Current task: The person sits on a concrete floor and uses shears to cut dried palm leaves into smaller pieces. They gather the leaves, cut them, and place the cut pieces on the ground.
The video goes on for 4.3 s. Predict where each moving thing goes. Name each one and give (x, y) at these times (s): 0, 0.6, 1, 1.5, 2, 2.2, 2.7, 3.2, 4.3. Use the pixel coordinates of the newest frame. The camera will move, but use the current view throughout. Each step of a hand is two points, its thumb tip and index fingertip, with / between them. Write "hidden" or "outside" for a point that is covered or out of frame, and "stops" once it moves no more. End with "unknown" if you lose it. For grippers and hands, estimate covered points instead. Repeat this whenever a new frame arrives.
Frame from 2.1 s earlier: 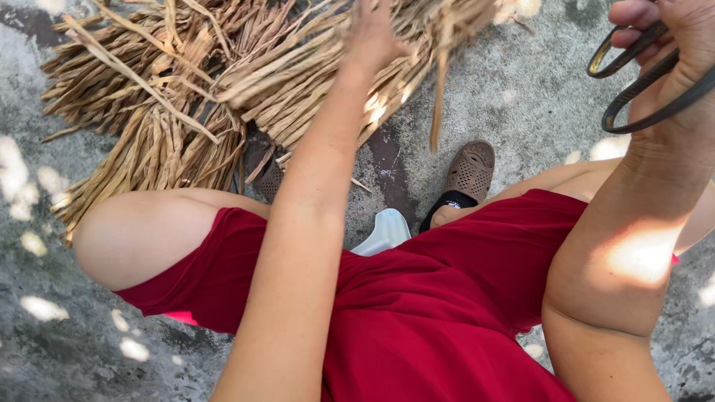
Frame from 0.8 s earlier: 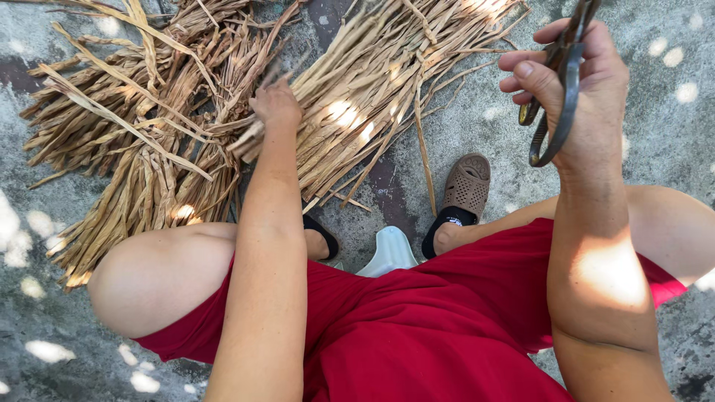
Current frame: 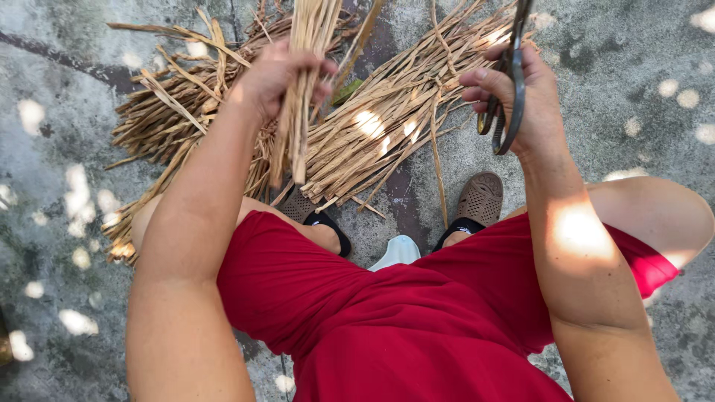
black metal shears: (512, 67) (599, 251) (533, 219) (543, 230) (509, 288) (504, 289) (610, 241) (681, 227) (605, 209)
small bunch of dried palm leaves: (307, 61) (493, 201) (447, 173) (481, 184) (446, 210) (434, 218) (375, 243) (443, 220) (402, 206)
left hand: (323, 77)/(320, 63) (480, 161)/(467, 143) (459, 169)/(457, 149) (512, 195)/(512, 188) (436, 142)/(448, 123) (422, 163)/(445, 143) (403, 207)/(428, 207) (465, 233)/(470, 236) (437, 216)/(423, 199)
right hand: (478, 71)/(490, 54) (598, 240)/(552, 233) (541, 204)/(509, 198) (499, 253)/(514, 197) (488, 304)/(487, 280) (484, 316)/(483, 287) (564, 256)/(578, 222) (636, 234)/(648, 197) (566, 236)/(577, 187)

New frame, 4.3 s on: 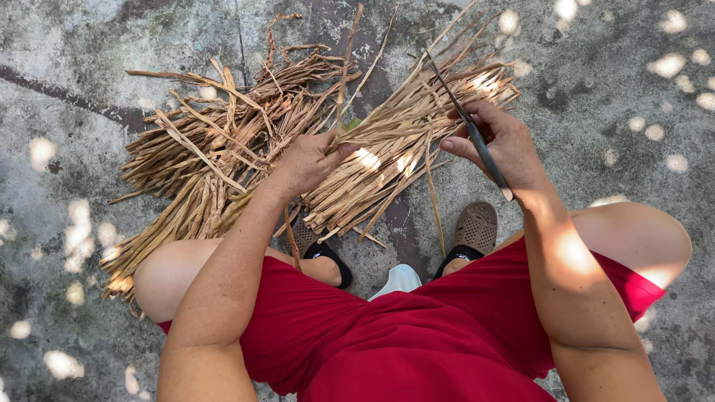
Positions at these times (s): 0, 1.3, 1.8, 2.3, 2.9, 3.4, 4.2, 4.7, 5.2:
black metal shears: (469, 125) (478, 95) (471, 82) (398, 151) (384, 129) (418, 109) (381, 135) (408, 118) (417, 108)
small bunch of dried palm leaves: (330, 145) (314, 133) (285, 126) (293, 132) (295, 153) (274, 120) (290, 131) (261, 127) (275, 131)
left hand: (354, 148)/(350, 145) (314, 138)/(320, 137) (290, 128)/(299, 130) (298, 135)/(293, 126) (317, 147)/(315, 130) (274, 113)/(291, 121) (286, 122)/(308, 141) (250, 106)/(282, 122) (270, 118)/(297, 140)
right hand: (442, 147)/(453, 114) (451, 102)/(457, 88) (443, 89)/(452, 80) (370, 161)/(379, 129) (363, 154)/(374, 125) (386, 127)/(397, 108) (358, 150)/(367, 137) (384, 125)/(390, 119) (393, 117)/(398, 110)

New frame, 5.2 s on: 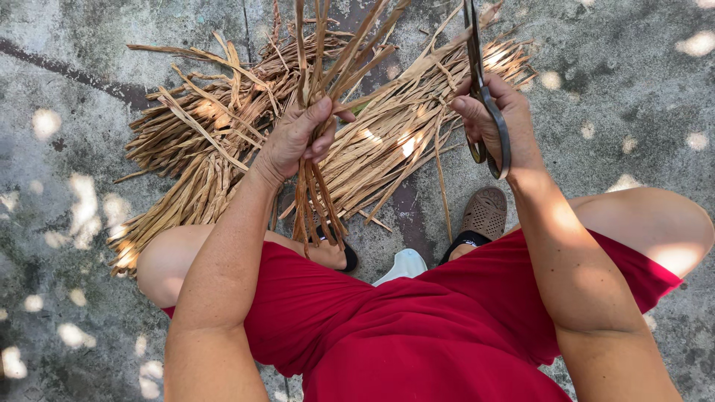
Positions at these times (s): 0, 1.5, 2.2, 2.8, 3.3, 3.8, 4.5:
black metal shears: (480, 89) outside outside outside outside (691, 129) (671, 143)
small bunch of dried palm leaves: (313, 112) (598, 65) (611, 94) (578, 155) stops
small bunch of dried palm leaves: hidden hidden hidden hidden hidden (361, 118) (341, 157)
left hand: (326, 99)/(349, 123) (578, 138)/(574, 132) (555, 137)/(568, 99) (500, 139)/(506, 107) (380, 155)/(360, 122) (339, 150)/(329, 137) (353, 166)/(350, 167)
right hand: (455, 100)/(457, 92) outside outside outside outside outside/(706, 106) (653, 136)/(655, 118)

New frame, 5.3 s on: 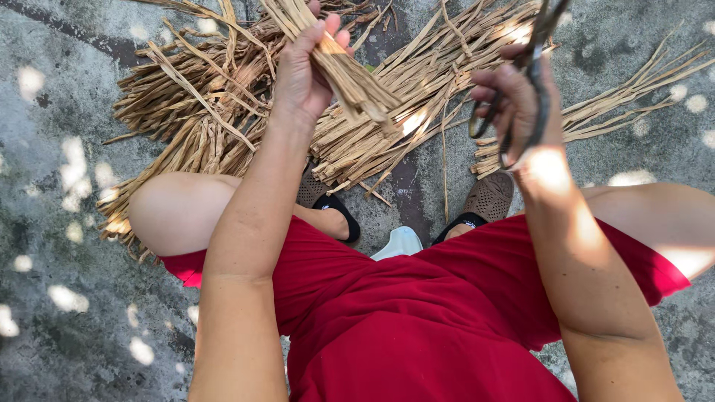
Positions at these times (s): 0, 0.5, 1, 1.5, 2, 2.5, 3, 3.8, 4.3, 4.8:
black metal shears: (527, 67) (465, 96) (429, 116) (404, 203) (463, 123) (503, 79) (496, 76) (533, 50) (589, 27) (493, 78)
small bunch of dried palm leaves: (324, 50) (382, 66) (387, 57) (331, 63) (290, 48) (375, 71) (365, 66) (343, 68) (335, 60) (350, 89)
left hand: (321, 24)/(319, 4) (408, 75)/(402, 59) (416, 74)/(418, 65) outside (311, 14)/(335, 22) (405, 84)/(414, 78) (394, 75)/(400, 60) (355, 80)/(376, 87) (352, 65)/(355, 49) (367, 98)/(373, 65)
right hand: (506, 68)/(509, 53) (451, 91)/(445, 86) (400, 143)/(414, 115) (387, 208)/(390, 180) (429, 135)/(438, 109) (466, 115)/(486, 50) (461, 105)/(476, 70) (505, 60)/(507, 44) (547, 25)/(556, 15) (462, 97)/(468, 62)

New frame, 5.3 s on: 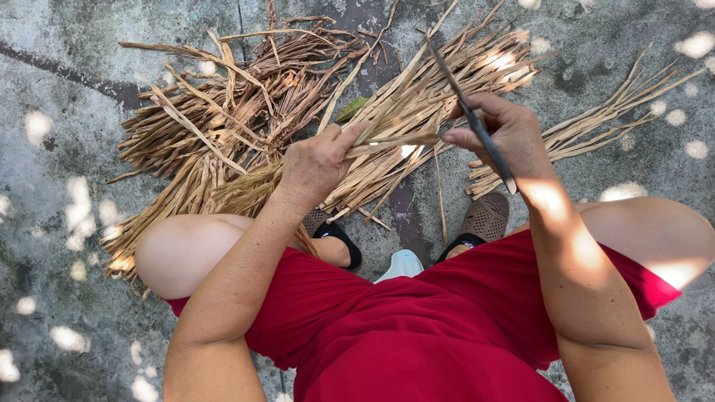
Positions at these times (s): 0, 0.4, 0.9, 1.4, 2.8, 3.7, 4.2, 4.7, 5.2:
black metal shears: (475, 121) (546, 83) (530, 88) (511, 100) outside outside outside (668, 93) (663, 89)
small bunch of dried palm leaves: (341, 147) (328, 119) (333, 129) (322, 107) (548, 89) (593, 129) (549, 153) stops
thick bunch of dried palm leaves: hidden hidden hidden hidden hidden hidden hidden (379, 98) (364, 115)
left hand: (361, 151)/(365, 123) (339, 128)/(336, 110) (349, 142)/(346, 124) (337, 120)/(338, 99) (579, 108)/(570, 104) (526, 160)/(534, 128) (379, 113)/(347, 87) (366, 137)/(350, 108) (343, 147)/(341, 131)
right hand: (449, 136)/(452, 120) (518, 85)/(523, 73) (497, 98)/(507, 84) (478, 113)/(488, 81) outside outside unknown

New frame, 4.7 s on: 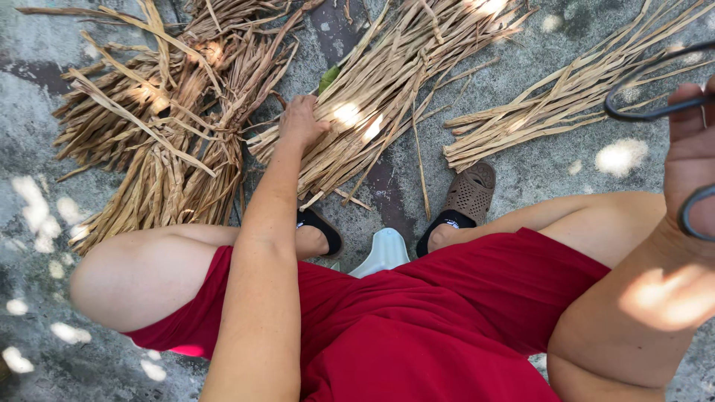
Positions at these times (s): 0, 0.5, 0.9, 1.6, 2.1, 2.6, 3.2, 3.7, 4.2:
black metal shears: (676, 106) (671, 110) (675, 132) (646, 126) (655, 137) (638, 130) (612, 120) (560, 133) (413, 178)
thick bunch of dried palm leaves: (346, 78) (330, 106) (348, 107) (355, 93) (325, 126) (309, 133) (264, 96) (291, 121) (369, 156)
left hand: (335, 126)/(314, 93) (310, 145)/(305, 126) (325, 154)/(314, 129) (333, 139)/(330, 131) (339, 166)/(335, 139) (323, 150)/(323, 128) (319, 117)/(309, 101) (289, 104)/(287, 84) (358, 122)/(371, 102)
right hand: outside outside/(696, 84) (682, 113)/(673, 92) (650, 107)/(639, 86) (660, 117)/(646, 93) (642, 103)/(637, 87) (607, 96)/(609, 89) (520, 121)/(543, 94) (380, 219)/(384, 155)

